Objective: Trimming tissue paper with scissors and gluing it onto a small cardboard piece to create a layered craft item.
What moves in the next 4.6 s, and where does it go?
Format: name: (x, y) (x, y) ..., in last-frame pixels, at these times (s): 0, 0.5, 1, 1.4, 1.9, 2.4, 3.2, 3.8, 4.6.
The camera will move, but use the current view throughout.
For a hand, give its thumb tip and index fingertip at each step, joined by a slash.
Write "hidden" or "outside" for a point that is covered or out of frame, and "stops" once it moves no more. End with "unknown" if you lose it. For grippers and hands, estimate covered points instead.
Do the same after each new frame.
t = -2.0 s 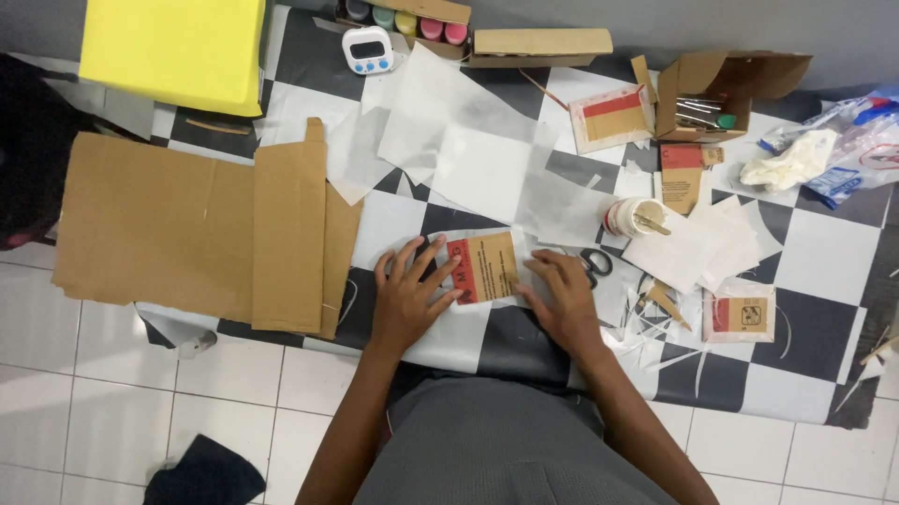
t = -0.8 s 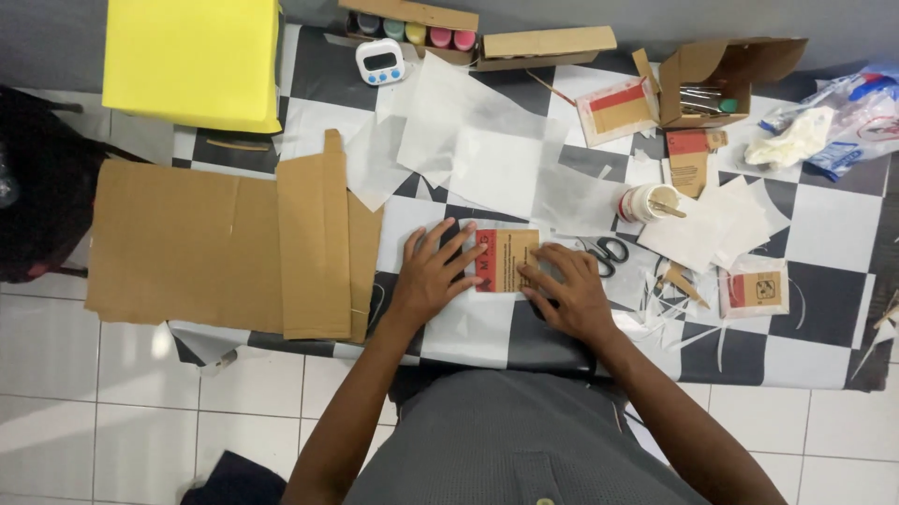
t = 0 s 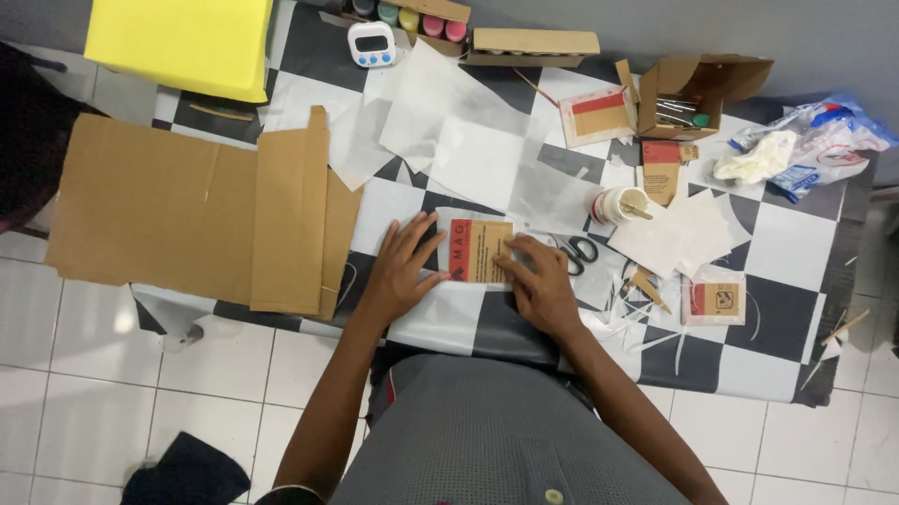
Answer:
right hand: (511, 274)/(497, 263) (499, 275)/(502, 262) (496, 275)/(501, 261) (496, 275)/(500, 259) (514, 264)/(506, 254) (507, 264)/(507, 253) (494, 274)/(505, 252) stops

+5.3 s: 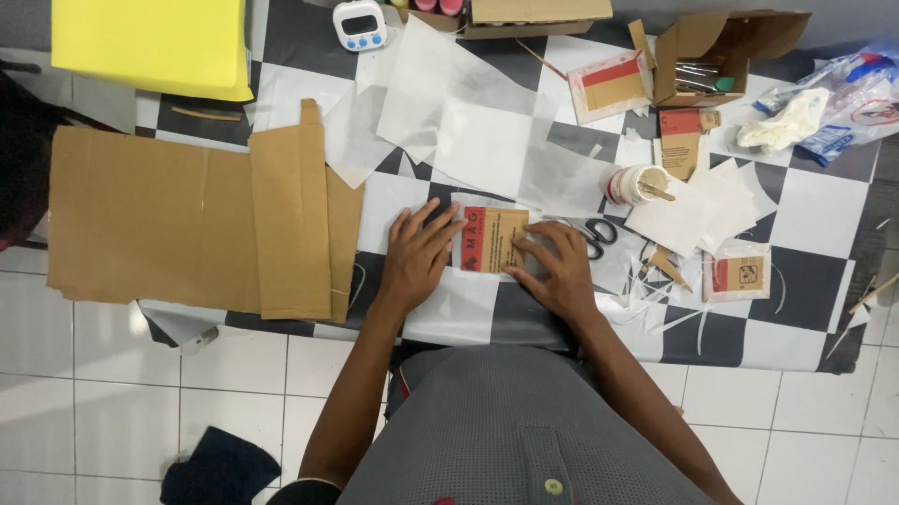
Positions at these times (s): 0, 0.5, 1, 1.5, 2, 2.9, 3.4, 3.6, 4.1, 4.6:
small cardboard piece with red M&G stripe: (493, 240) (495, 242) (494, 238) (508, 238) (540, 264) (483, 263) (482, 261) (481, 261) (492, 246) (493, 244)
small translucent tissue paper square: (490, 237) (492, 239) (491, 237) (486, 238) (484, 245) (481, 257) (480, 256) (480, 256) (491, 243) (491, 243)
left hand: (450, 242)/(468, 221) (467, 257)/(470, 225) (471, 265)/(459, 218) (454, 256)/(471, 216) (434, 223)/(473, 202) (443, 267)/(449, 243) (443, 267)/(450, 245) (448, 275)/(453, 246) (468, 269)/(469, 229) (470, 270)/(470, 229)
right hand: (506, 267)/(515, 243) (507, 268)/(515, 244) (478, 271)/(510, 229) (520, 276)/(526, 240) (542, 303)/(538, 248) (490, 298)/(482, 255) (486, 297)/(480, 252) (486, 297)/(478, 251) (496, 282)/(493, 238) (512, 267)/(516, 222)

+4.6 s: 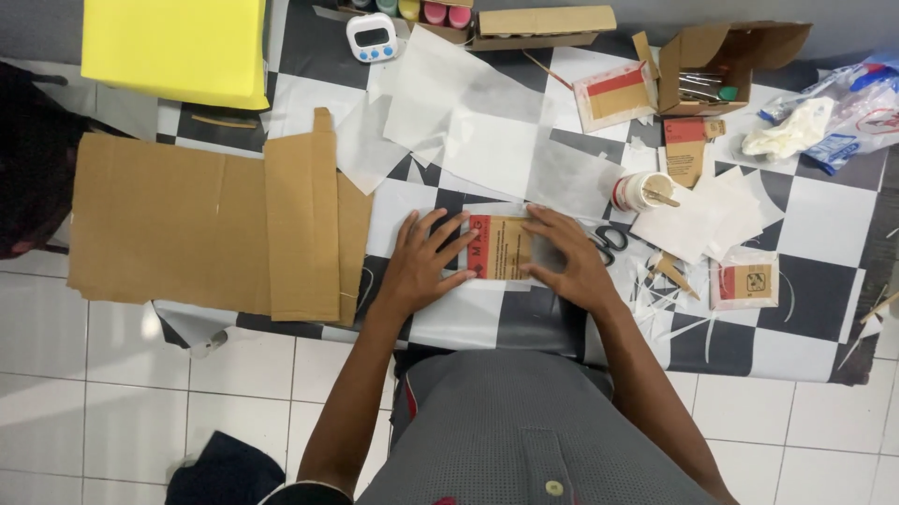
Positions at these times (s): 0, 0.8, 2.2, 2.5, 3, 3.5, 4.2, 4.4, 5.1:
left hand: (476, 274)/(476, 234) (475, 277)/(474, 225) (477, 280)/(478, 234) (477, 281)/(479, 233) (469, 265)/(459, 216) (440, 235)/(441, 240) (450, 240)/(448, 241) (452, 240)/(449, 240) (456, 227)/(454, 229)
right hand: (518, 270)/(522, 226) (514, 284)/(527, 213) (512, 281)/(515, 222) (511, 283)/(518, 223) (534, 269)/(547, 231) (574, 311)/(574, 331) (614, 419)/(636, 433) (627, 429)/(627, 437) (674, 286)/(675, 281)

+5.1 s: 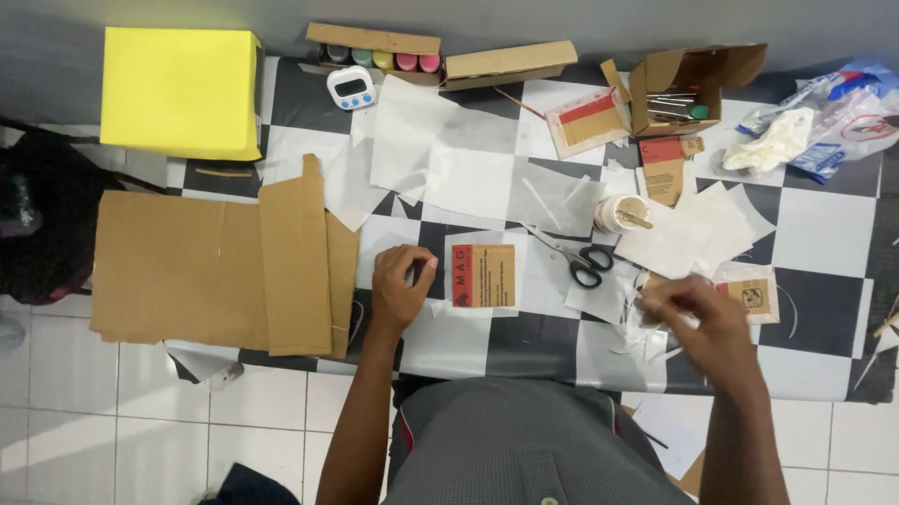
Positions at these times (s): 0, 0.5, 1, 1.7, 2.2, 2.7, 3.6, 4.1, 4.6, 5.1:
wooden glue spreader stick: (636, 220) (637, 223) (641, 210) (696, 224) (545, 249) (482, 259) (498, 262) (490, 264) (493, 268) (482, 266)
left hand: (432, 260)/(431, 261) (622, 242)/(629, 180) (620, 239)/(625, 191) (613, 247)/(602, 179) (476, 307)/(483, 293) stops
right hand: (648, 309)/(649, 303) (641, 229)/(637, 223) (649, 208)/(649, 212) (751, 230)/(746, 228) (566, 268)/(573, 256) (501, 271)/(500, 268) (519, 284)/(515, 283) (507, 283)/(507, 283) (506, 290)/(509, 289) (495, 288)/(497, 287)

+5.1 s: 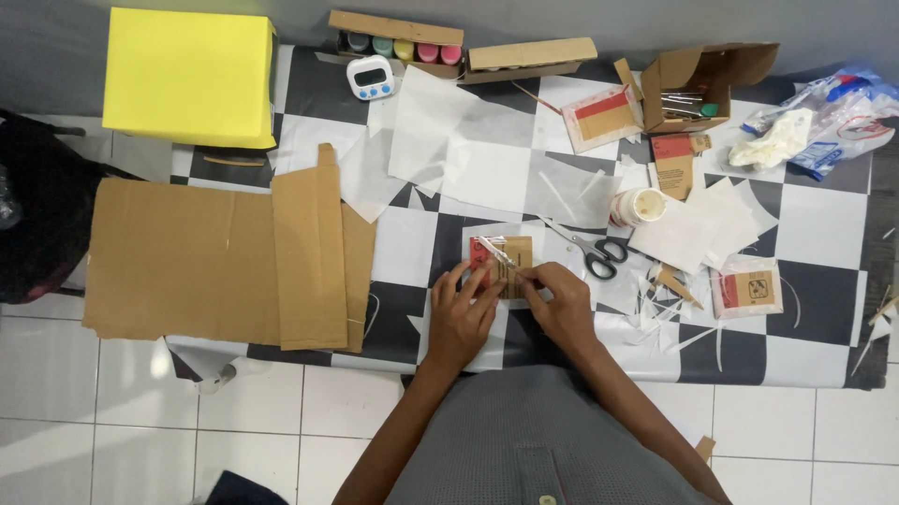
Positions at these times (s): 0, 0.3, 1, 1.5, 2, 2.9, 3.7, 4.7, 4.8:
wooden glue spreader stick: (501, 255) (521, 257) (514, 258) (533, 259) (529, 257) (515, 257) (533, 258) (503, 261) (495, 258)
right hand: (518, 276)/(521, 275) (539, 282)/(541, 280) (535, 286)/(536, 282) (553, 281)/(555, 278) (546, 280)/(548, 277) (530, 280)/(531, 279) (551, 281)/(552, 277) (520, 281)/(523, 278) (514, 279)/(515, 276)

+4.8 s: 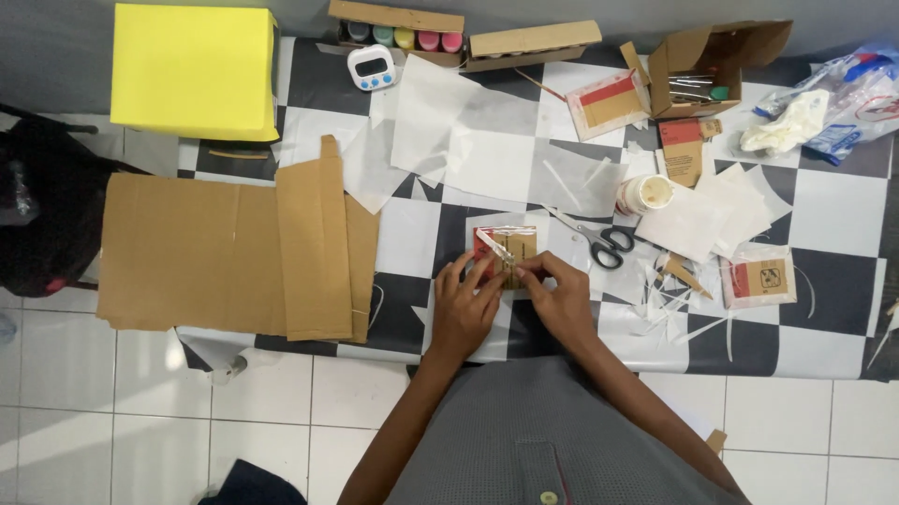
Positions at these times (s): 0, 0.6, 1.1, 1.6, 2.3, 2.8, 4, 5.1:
wooden glue spreader stick: (497, 248) (502, 244) (500, 247) (500, 247) (541, 248) (687, 203) (671, 195) (671, 195)
right hand: (517, 269)/(518, 266) (520, 263)/(520, 263) (518, 264)/(518, 261) (520, 262)/(521, 258) (560, 265)/(561, 261) (712, 217)/(708, 215) unknown

